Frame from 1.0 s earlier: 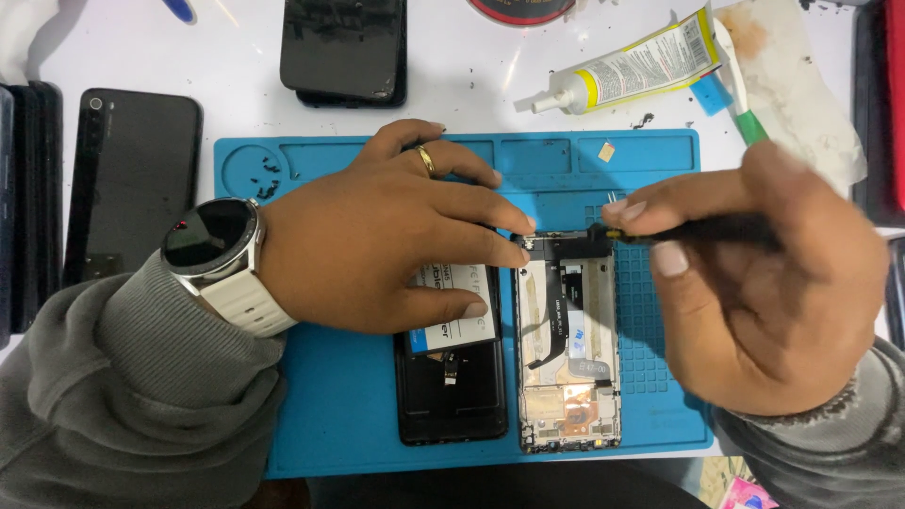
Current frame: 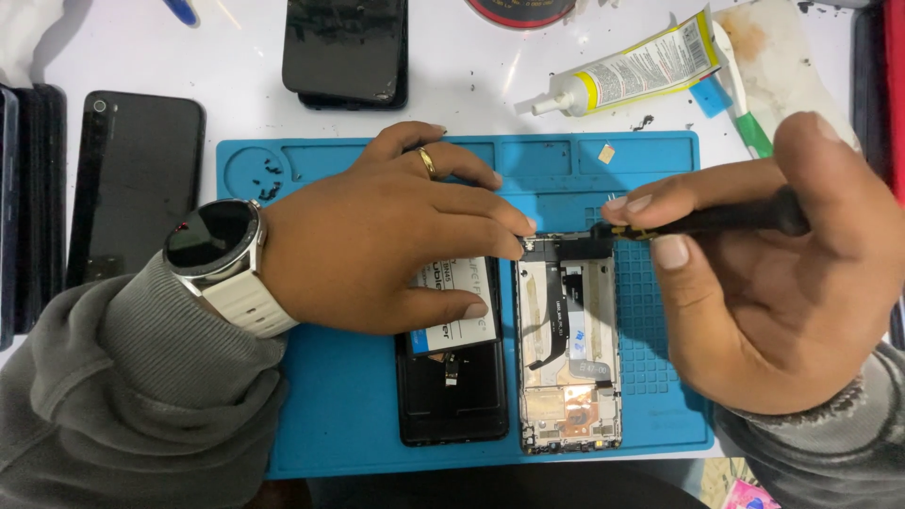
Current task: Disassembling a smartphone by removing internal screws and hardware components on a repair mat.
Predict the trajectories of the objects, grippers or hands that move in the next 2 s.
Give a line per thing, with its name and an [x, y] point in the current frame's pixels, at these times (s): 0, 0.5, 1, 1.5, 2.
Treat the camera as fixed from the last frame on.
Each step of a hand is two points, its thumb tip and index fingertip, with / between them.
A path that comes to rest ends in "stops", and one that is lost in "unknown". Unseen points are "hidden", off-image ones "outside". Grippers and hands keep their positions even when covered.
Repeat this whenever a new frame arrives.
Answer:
black precision screwdriver with yellow marks: [703, 221] [650, 247] [649, 240] [638, 244] [624, 250]
right hand: [679, 242]/[806, 121] [634, 264]/[730, 168] [627, 256]/[722, 164] [622, 261]/[713, 176] [602, 270]/[665, 196]

